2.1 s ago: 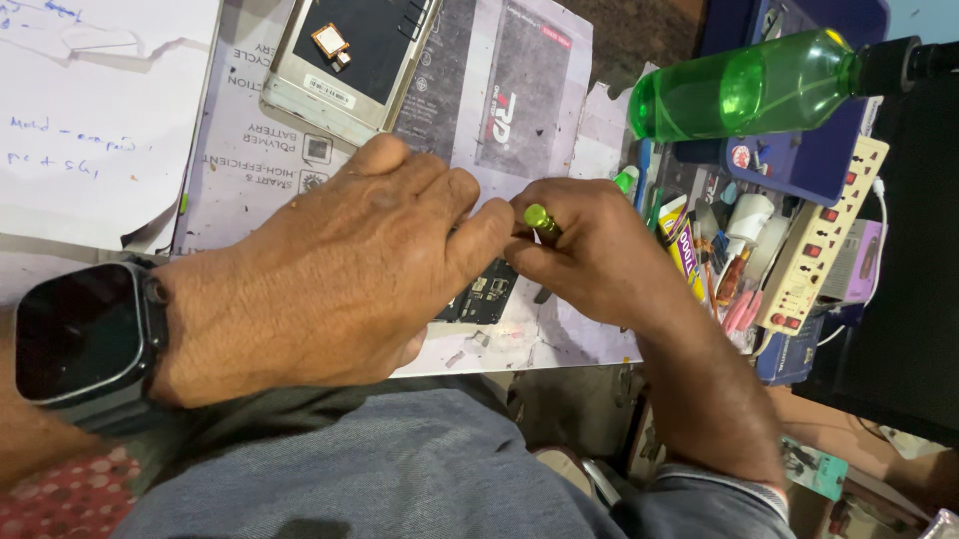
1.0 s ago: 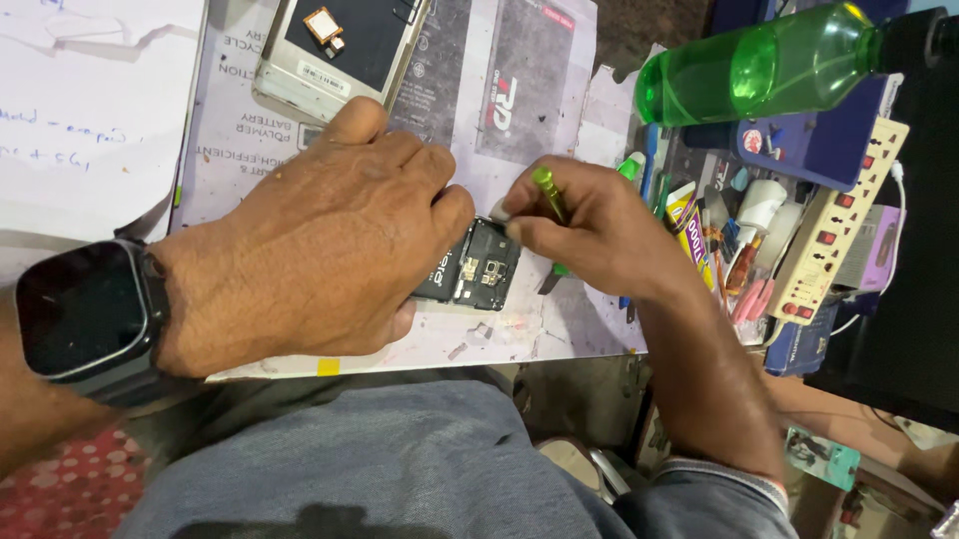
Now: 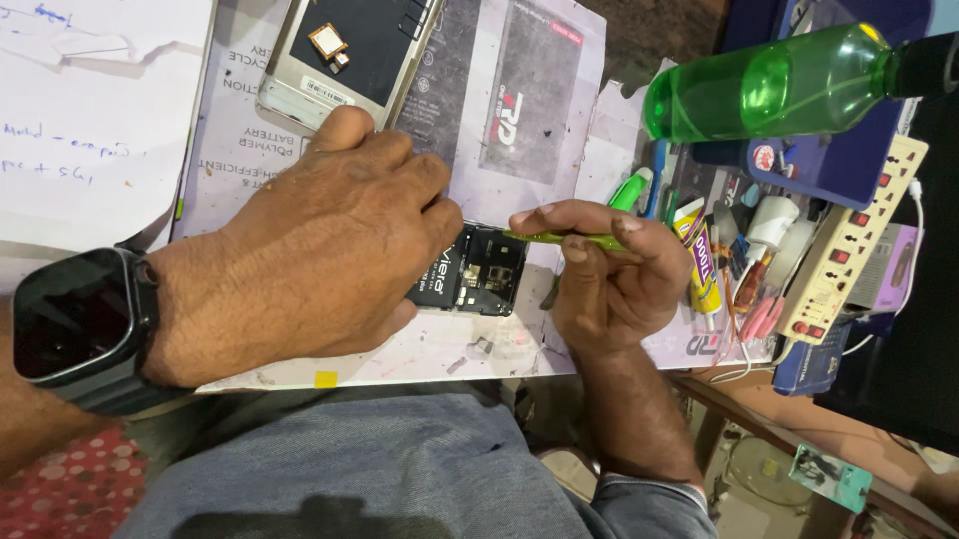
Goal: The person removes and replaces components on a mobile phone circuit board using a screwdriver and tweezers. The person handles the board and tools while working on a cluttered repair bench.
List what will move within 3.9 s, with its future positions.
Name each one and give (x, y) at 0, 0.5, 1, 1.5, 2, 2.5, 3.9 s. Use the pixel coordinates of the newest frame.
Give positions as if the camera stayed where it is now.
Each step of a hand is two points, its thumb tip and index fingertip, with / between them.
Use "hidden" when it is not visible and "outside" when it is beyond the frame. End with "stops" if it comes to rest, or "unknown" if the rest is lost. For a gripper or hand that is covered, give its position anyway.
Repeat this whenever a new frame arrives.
green precision screwdriver: (572, 240) (571, 235) (574, 224) (575, 220) (532, 248) (544, 244) (543, 241)
right hand: (583, 240)/(626, 224) (579, 233)/(623, 214) (580, 220)/(624, 196) (584, 217)/(626, 191) (533, 266)/(547, 258) (542, 252)/(553, 227) (542, 251)/(562, 219)

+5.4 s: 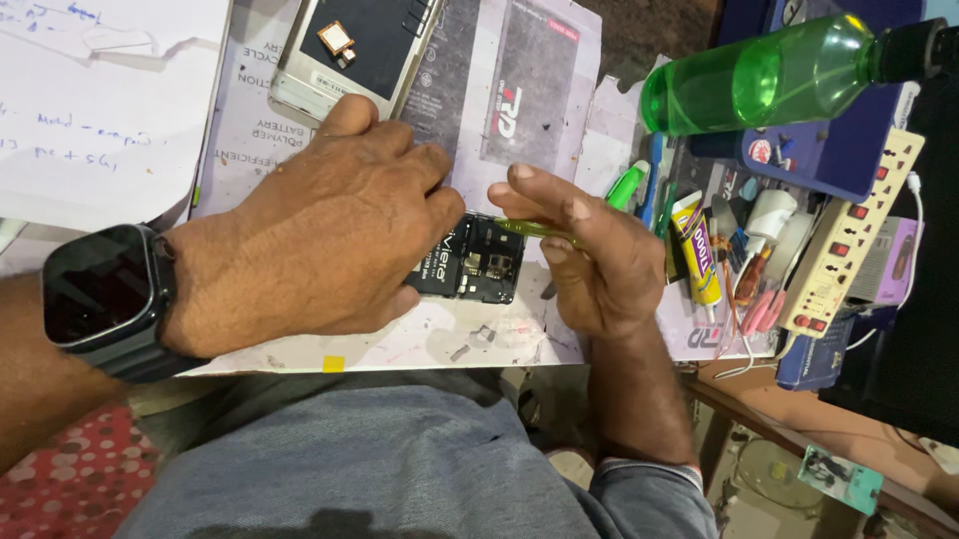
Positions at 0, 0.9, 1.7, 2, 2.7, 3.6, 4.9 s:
green precision screwdriver: (548, 232) (511, 244) (490, 219) (511, 208) (533, 208) (547, 197) (362, 10)
left hand: (404, 291)/(425, 209) (392, 277)/(397, 227) (394, 281)/(390, 230) (393, 280)/(394, 230) (403, 273)/(413, 214) (423, 281)/(433, 195) (414, 280)/(412, 226)
right hand: (553, 238)/(570, 200) (509, 250)/(535, 230) (499, 237)/(516, 208) (528, 221)/(536, 187) (534, 222)/(548, 189) (530, 205)/(555, 168) (347, 50)/(343, 6)

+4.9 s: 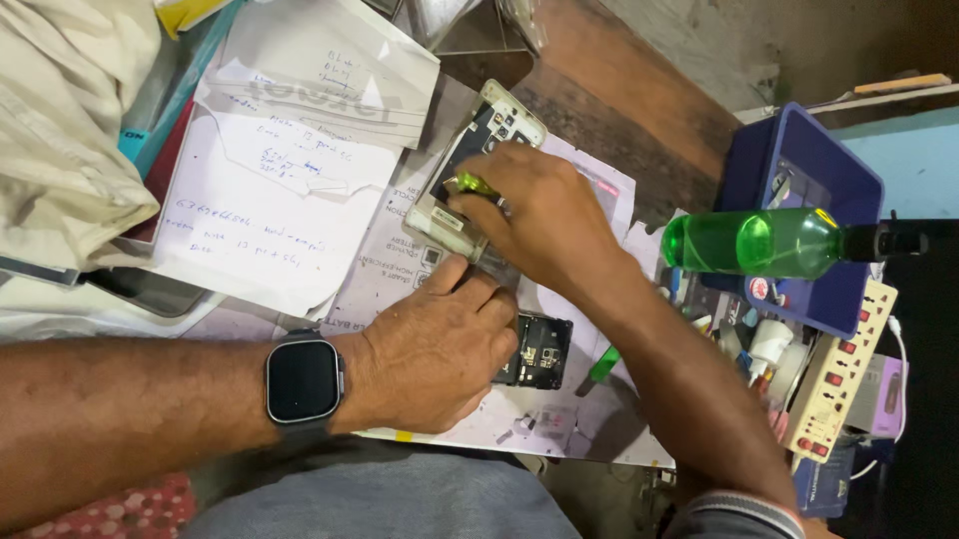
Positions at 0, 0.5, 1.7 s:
green precision screwdriver: (475, 186) (543, 167) (568, 179)
left hand: (483, 378)/(485, 334) (479, 365)/(483, 323) (477, 366)/(495, 307)
right hand: (460, 208)/(463, 182) (518, 188)/(527, 180) (570, 175)/(519, 151)

